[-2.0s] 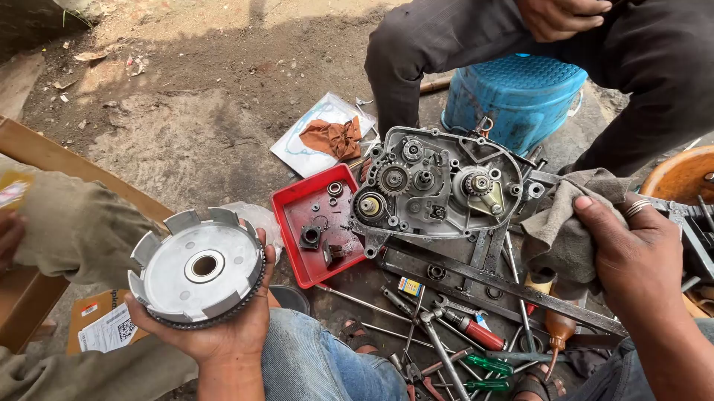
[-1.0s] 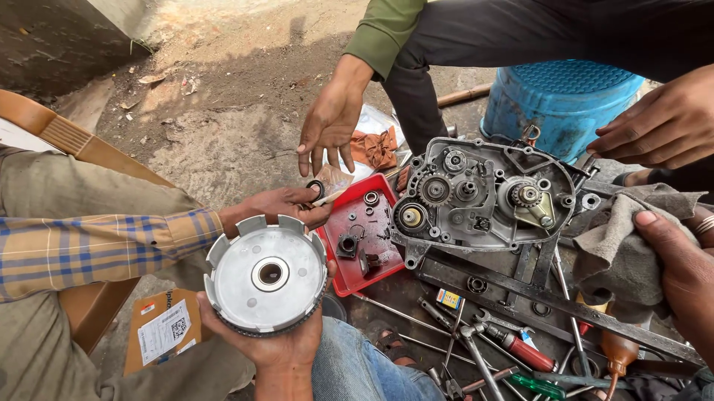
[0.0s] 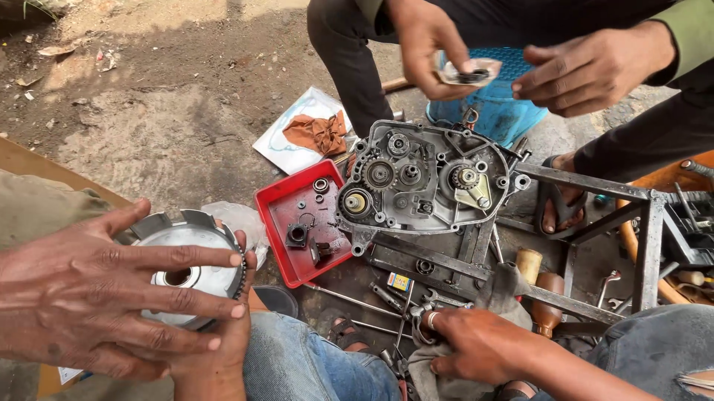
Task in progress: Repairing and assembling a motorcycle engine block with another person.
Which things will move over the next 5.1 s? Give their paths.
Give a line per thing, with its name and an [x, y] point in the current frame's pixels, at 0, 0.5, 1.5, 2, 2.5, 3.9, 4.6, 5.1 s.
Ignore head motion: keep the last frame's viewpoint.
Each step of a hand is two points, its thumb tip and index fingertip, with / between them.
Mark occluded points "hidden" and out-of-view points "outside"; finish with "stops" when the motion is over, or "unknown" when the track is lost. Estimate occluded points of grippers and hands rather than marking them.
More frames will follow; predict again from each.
silver clutch basket with gear rim: [178, 271] [43, 309] hidden hidden hidden hidden hidden hidden
grey cloth rag: [452, 365] [440, 375] [411, 326] [429, 313] [435, 289] hidden hidden hidden
left hand: [110, 307]/[156, 269] [62, 283]/[84, 240] [438, 330]/[434, 332] [440, 327]/[422, 325] [408, 290]/[408, 287] unknown
right hand: [435, 369]/[441, 340] [430, 373]/[434, 344] [431, 330]/[403, 292] [429, 327]/[428, 294] [441, 304]/[440, 257] [496, 221]/[494, 206] [512, 146]/[516, 161] [492, 130]/[489, 151]

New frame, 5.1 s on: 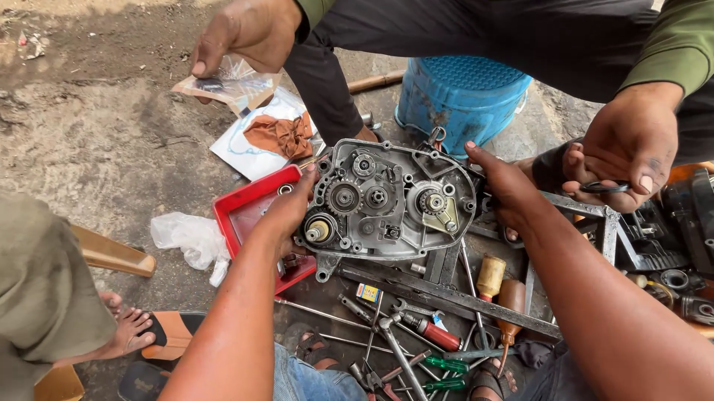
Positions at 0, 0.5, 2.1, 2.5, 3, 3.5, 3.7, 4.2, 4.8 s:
motorcycle engine crankcase: [394, 202] [390, 197] [433, 188] [416, 183] [427, 198] [422, 201] [422, 206] [419, 220] [420, 224]
left hand: [308, 164]/[318, 194] [324, 145]/[335, 160] [326, 127]/[347, 131] [314, 109]/[343, 112] [339, 129]/[347, 125] [349, 134]/[350, 125] [351, 138]/[349, 127] [342, 153]/[342, 135] [344, 161]/[339, 141]
right hand: [468, 143]/[464, 162] [460, 146]/[448, 156] [514, 161]/[516, 139] [526, 191]/[546, 156] [521, 216]/[537, 178] [573, 186]/[535, 182] [534, 196]/[509, 192] [500, 223]/[506, 206] [491, 230]/[511, 208]

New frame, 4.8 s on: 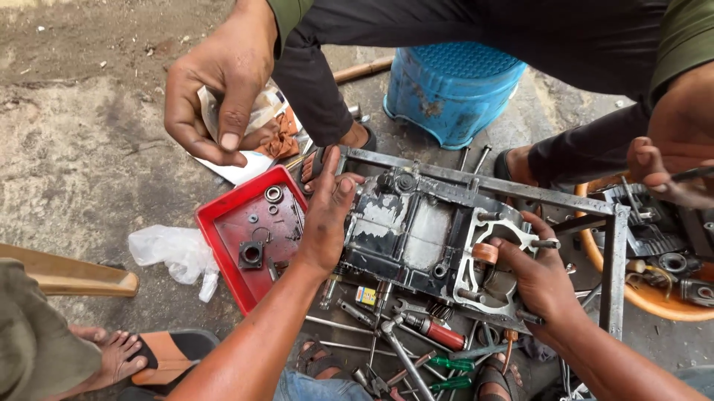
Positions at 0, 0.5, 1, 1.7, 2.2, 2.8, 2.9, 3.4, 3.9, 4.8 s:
motorcycle engine crankcase: [430, 243] [430, 240] [429, 241] [425, 245] [418, 255] [394, 253] [389, 252] [379, 252] [398, 252] [405, 250]
left hand: [347, 181]/[335, 151] [345, 184]/[338, 159] [343, 174]/[343, 208] [366, 170]/[370, 200] [348, 169]/[358, 202] [358, 130]/[358, 161] [356, 129]/[355, 159] [357, 122]/[352, 146] [360, 133]/[344, 139] [367, 139]/[366, 157]
right hand: [502, 244]/[519, 217] [491, 253]/[510, 223] [494, 255]/[511, 221] [492, 256]/[512, 224] [491, 257]/[511, 226] [467, 277]/[493, 251] [464, 277]/[492, 250] [447, 280]/[474, 256] [458, 286]/[477, 261] [469, 290]/[493, 260]

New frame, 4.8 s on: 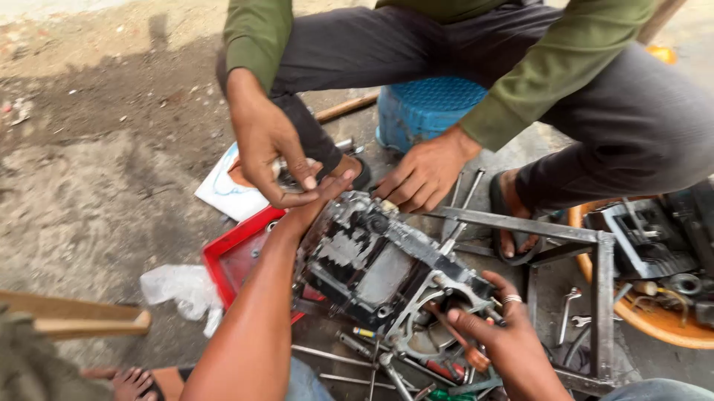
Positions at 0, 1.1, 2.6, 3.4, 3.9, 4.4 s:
motorcycle engine crankcase: [390, 276] [400, 258] [379, 232] [377, 235] [379, 234] [390, 241]
left hand: [347, 173]/[353, 187] [347, 200]/[364, 187] [346, 210]/[367, 183] [343, 215]/[363, 184] [347, 209]/[367, 185] [346, 218]/[363, 193]
right hand: [453, 315]/[481, 283] [431, 221]/[430, 209] [416, 231]/[393, 201] [419, 234]/[384, 214] [410, 228]/[375, 208] [427, 214]/[384, 202]

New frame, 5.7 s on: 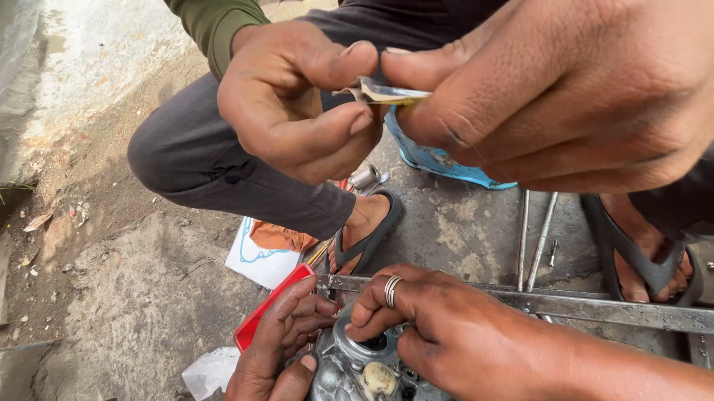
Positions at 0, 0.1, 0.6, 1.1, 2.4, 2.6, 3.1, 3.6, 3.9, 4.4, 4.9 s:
motorcycle engine crankcase: [368, 379] [368, 376] [381, 378] [376, 383] [409, 384] [385, 387] [355, 388] [357, 389] [368, 390] [372, 393] [368, 387]
left hand: [306, 363]/[306, 279] [309, 360]/[309, 280] [300, 359]/[299, 286] [300, 359]/[307, 287] [299, 360]/[299, 288] [301, 361]/[299, 289] [301, 367]/[303, 287] [307, 363]/[308, 289] [295, 355]/[294, 284] [300, 365]/[305, 286] [296, 365]/[292, 296]
right hand: [406, 343]/[367, 325] [405, 344]/[365, 326] [393, 332]/[343, 287] [394, 339]/[350, 309] [423, 310]/[383, 288] [412, 331]/[354, 287] [391, 349]/[339, 291] [409, 369]/[355, 324] [397, 359]/[348, 284] [396, 355]/[346, 274] [428, 365]/[349, 292]

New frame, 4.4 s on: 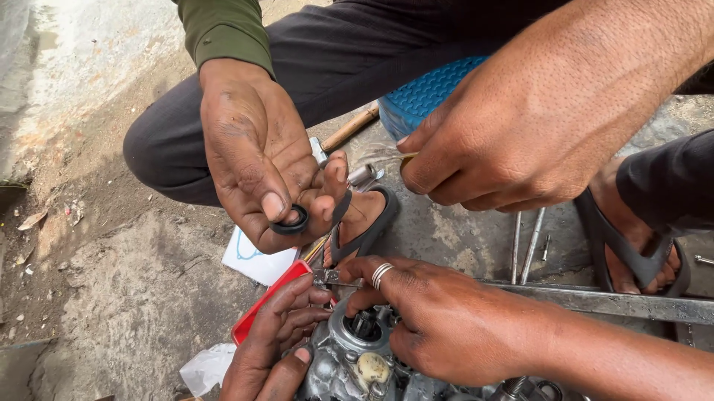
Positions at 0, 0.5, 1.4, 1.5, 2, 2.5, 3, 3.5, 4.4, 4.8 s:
motorcycle engine crankcase: [374, 381] [369, 376] [364, 383] [364, 381] [375, 381] [367, 382] outside outside outside outside
left hand: [302, 355]/[306, 280] [299, 356]/[293, 290] [300, 351]/[300, 277] [299, 355]/[301, 279] [300, 356]/[299, 282] [295, 351]/[297, 278] [290, 360]/[298, 291] [272, 370]/[280, 304] [271, 362]/[247, 319] [278, 354]/[257, 311]
right hand: [397, 339]/[347, 264] [428, 347]/[351, 280] [402, 354]/[337, 270] [408, 355]/[337, 272] [445, 359]/[374, 294] [428, 350]/[366, 285] [407, 296]/[399, 267] [403, 289]/[402, 292] outside/[419, 374] outside/[432, 376]

